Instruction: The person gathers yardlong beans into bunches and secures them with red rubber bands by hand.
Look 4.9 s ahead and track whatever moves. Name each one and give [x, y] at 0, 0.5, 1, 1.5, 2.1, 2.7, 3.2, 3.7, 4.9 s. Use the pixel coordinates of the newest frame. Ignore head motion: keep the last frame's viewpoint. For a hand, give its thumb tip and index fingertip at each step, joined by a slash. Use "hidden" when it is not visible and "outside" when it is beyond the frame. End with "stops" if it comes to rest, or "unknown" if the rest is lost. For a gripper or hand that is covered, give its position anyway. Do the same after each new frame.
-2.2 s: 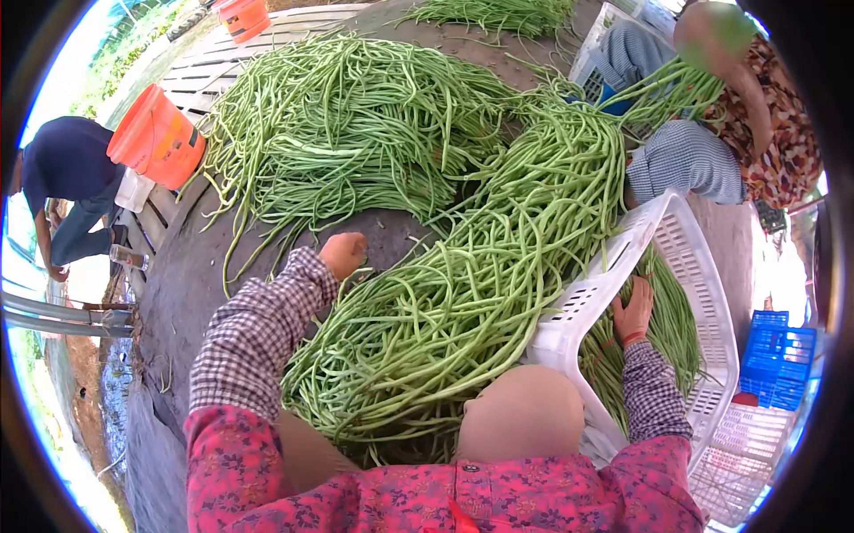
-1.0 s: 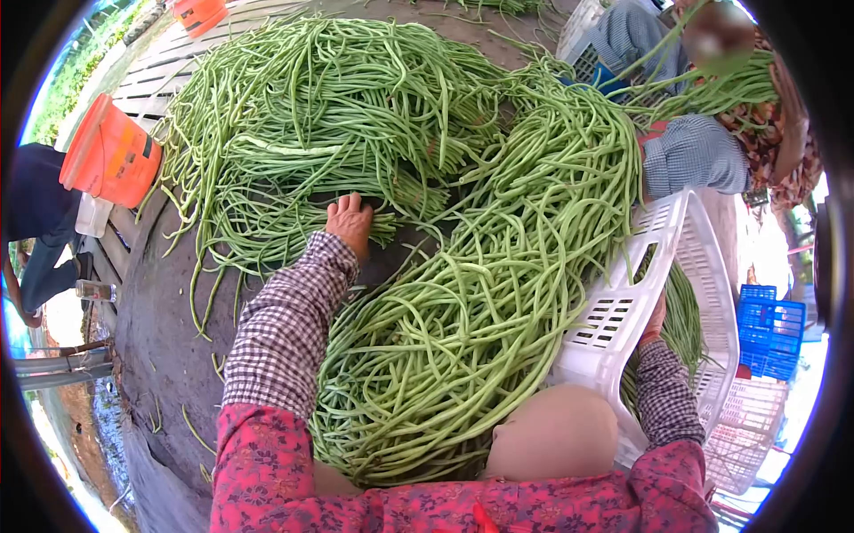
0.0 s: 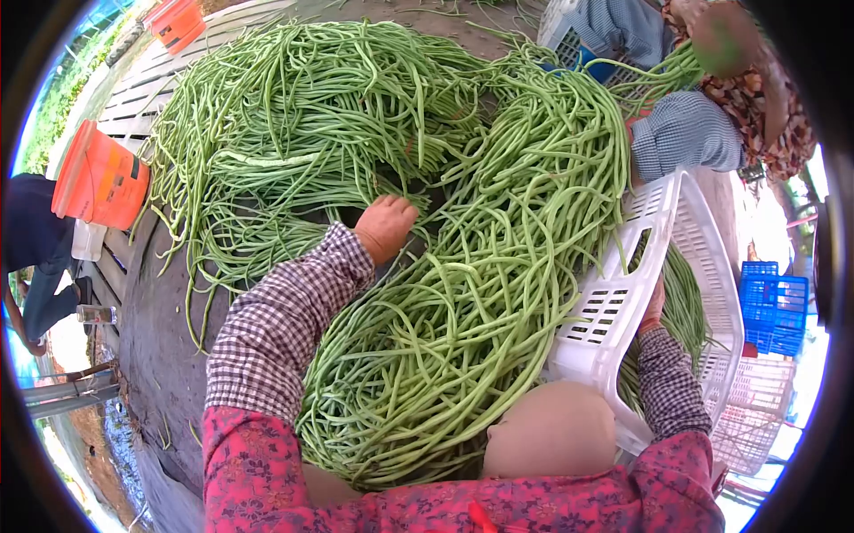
bunch of yardlong beans with red rubber band: [344, 227] [338, 207] [272, 522] hidden hidden hidden hidden hidden hidden
left hand: [394, 226]/[397, 210] [377, 231]/[385, 222] [341, 435]/[349, 419] unknown

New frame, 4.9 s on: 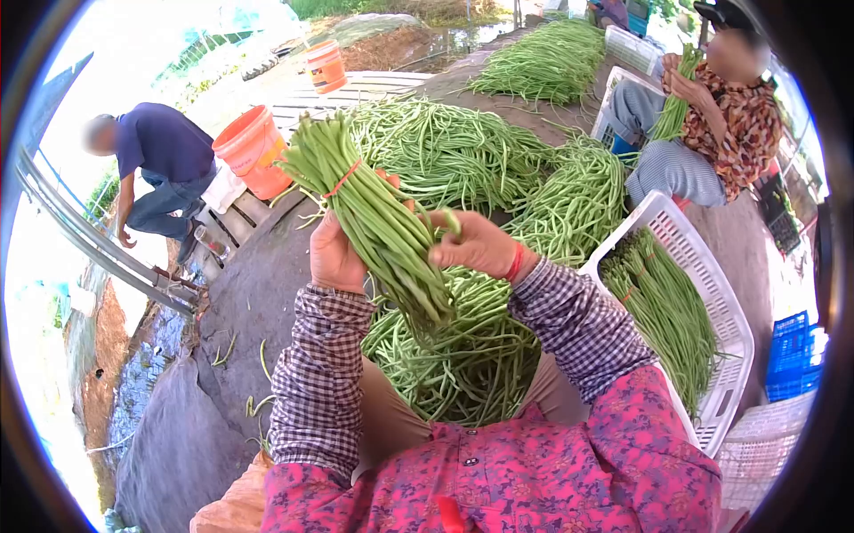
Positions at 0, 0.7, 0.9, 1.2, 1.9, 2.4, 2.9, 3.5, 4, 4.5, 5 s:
bunch of yardlong beans with red rubber band: [380, 233] [415, 230] [412, 232] [433, 249] [426, 250] [408, 251] [334, 247] [293, 275] [294, 267] [297, 259] [360, 237]
pale loose yardlong bean strands: [448, 224] [486, 217] [494, 212] [487, 213] [460, 226] [516, 215] [563, 206] [585, 228] [496, 267] [325, 40] hidden
left hand: [339, 203]/[365, 166] [380, 226]/[384, 188] [380, 225]/[386, 192] [407, 221]/[391, 192] [430, 237]/[419, 195] [403, 214]/[398, 205] [248, 217]/[268, 196] [216, 230]/[240, 208] [237, 223]/[256, 210] [251, 222]/[270, 212] [307, 204]/[341, 189]
right hand: [430, 251]/[414, 241] [462, 209]/[444, 215] [461, 213]/[450, 208] [440, 221]/[446, 209] [438, 233]/[441, 217] [416, 250]/[413, 225] [574, 141]/[559, 155] [653, 46]/[635, 66] [496, 131]/[499, 166] [352, 32]/[369, 16] [372, 274]/[362, 243]

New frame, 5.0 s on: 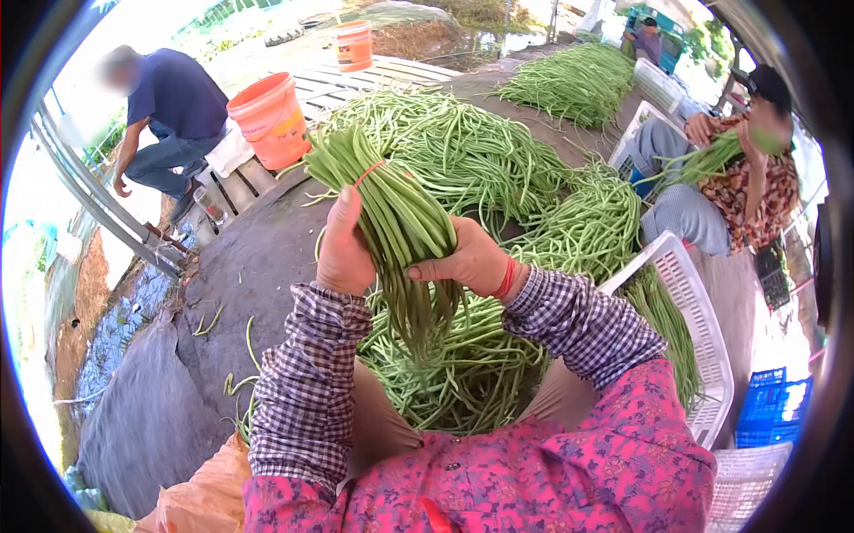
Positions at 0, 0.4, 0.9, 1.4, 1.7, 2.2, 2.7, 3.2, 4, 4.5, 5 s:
bunch of yardlong beans with red rubber band: [403, 233] [446, 241] [444, 234] [447, 237] [445, 236] [439, 220] [435, 215] [427, 225] [370, 216] [429, 225] [434, 227]
left hand: [352, 186]/[388, 176] [425, 236]/[435, 196] [421, 223]/[436, 194] [429, 229]/[439, 198] [426, 221]/[444, 197] [428, 234]/[437, 180] [426, 222]/[432, 174] [390, 200]/[401, 166] [324, 168]/[336, 144] [378, 180]/[397, 157] [390, 209]/[404, 160]
right hand: [412, 277]/[401, 239] [490, 237]/[478, 227] [488, 214]/[480, 204] [491, 233]/[483, 207] [499, 217]/[505, 198] [480, 261]/[470, 251] [475, 228]/[467, 232] [499, 238]/[496, 252] [570, 209]/[556, 202] [477, 265]/[460, 250] [508, 252]/[488, 247]

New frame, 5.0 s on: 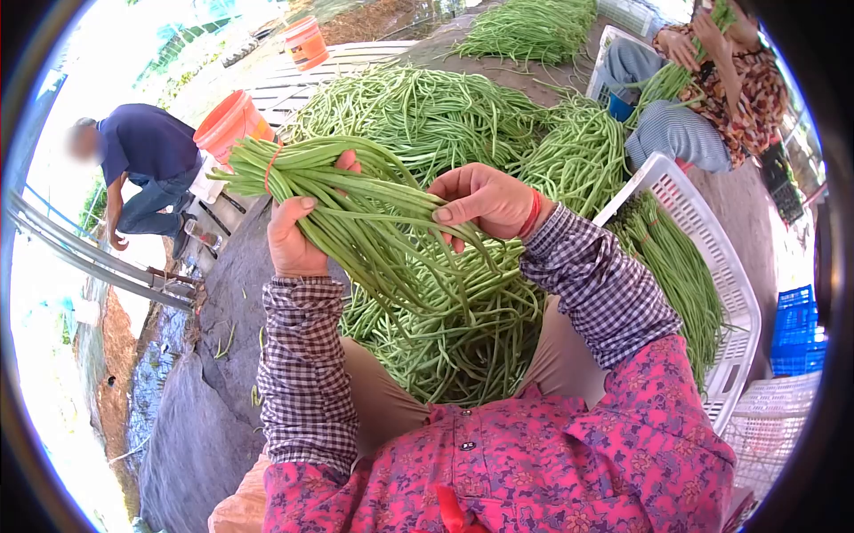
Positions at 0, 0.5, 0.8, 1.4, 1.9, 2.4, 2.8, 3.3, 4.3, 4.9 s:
bunch of yardlong beans with red rubber band: [358, 207] [353, 212] [350, 210] [380, 206] [373, 219] [385, 210] [366, 204] [387, 199] [376, 204] [401, 210]
left hand: [310, 202]/[320, 150] [313, 205]/[315, 152] [320, 203]/[316, 152] [369, 175]/[369, 160] [393, 194]/[380, 163] [405, 195]/[389, 159] [377, 190]/[352, 160] [391, 194]/[365, 162] [377, 201]/[360, 164] [402, 213]/[386, 174]
right hand: [439, 213]/[422, 212] [442, 206]/[433, 206] [449, 198]/[442, 202] [386, 253]/[371, 191] [421, 190]/[422, 159] [425, 178]/[433, 161] [437, 180]/[441, 196] [426, 183]/[433, 194] [432, 235]/[436, 243] [430, 190]/[434, 187]

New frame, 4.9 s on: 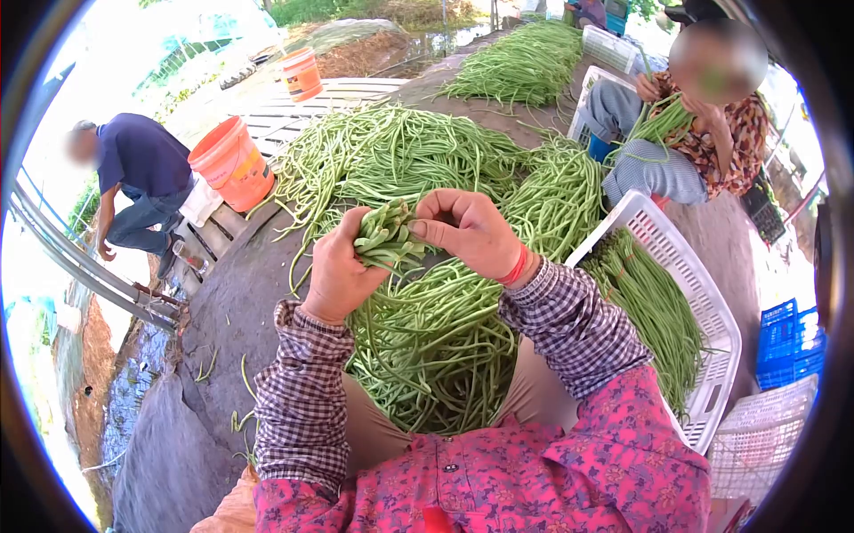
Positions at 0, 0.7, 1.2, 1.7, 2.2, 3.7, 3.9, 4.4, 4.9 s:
bunch of yardlong beans with red rubber band: [388, 249] [386, 247] [385, 252] [396, 256] [396, 259] [393, 252] [336, 261] [356, 255] [386, 258]
left hand: [389, 252]/[376, 215] [392, 255]/[381, 213] [390, 262]/[379, 224] [402, 261]/[387, 224] [394, 266]/[385, 227] [382, 257]/[372, 222] [334, 215]/[327, 194] [270, 180]/[329, 156] [340, 244]/[357, 198]
right hand: [415, 232]/[418, 229] [417, 225]/[417, 219] [433, 261]/[425, 263] [419, 231]/[419, 236] [428, 220]/[421, 211] [422, 236]/[427, 246] [434, 272]/[423, 277] [381, 293]/[357, 252] [424, 214]/[412, 213]

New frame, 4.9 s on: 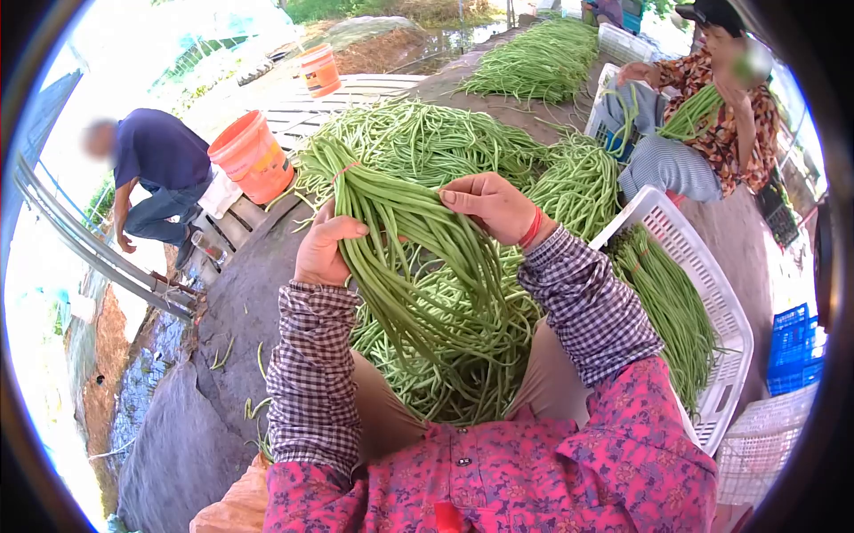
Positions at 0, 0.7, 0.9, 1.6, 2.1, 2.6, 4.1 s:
bunch of yardlong beans with red rubber band: [407, 240] [419, 212] [430, 211] [486, 199] [597, 220] [635, 200] [640, 245]
left hand: [363, 224]/[380, 182] [386, 175]/[398, 128] [366, 138]/[393, 71] [481, 65]/[467, 13] [661, 95]/[621, 22] [621, 231]/[621, 199] [486, 299]/[482, 292]
right hand: [444, 198]/[432, 198] [491, 221]/[469, 203] [491, 203]/[466, 182] [543, 234]/[490, 187] [572, 188]/[527, 116] [661, 163]/[628, 120] [652, 192]/[649, 157]

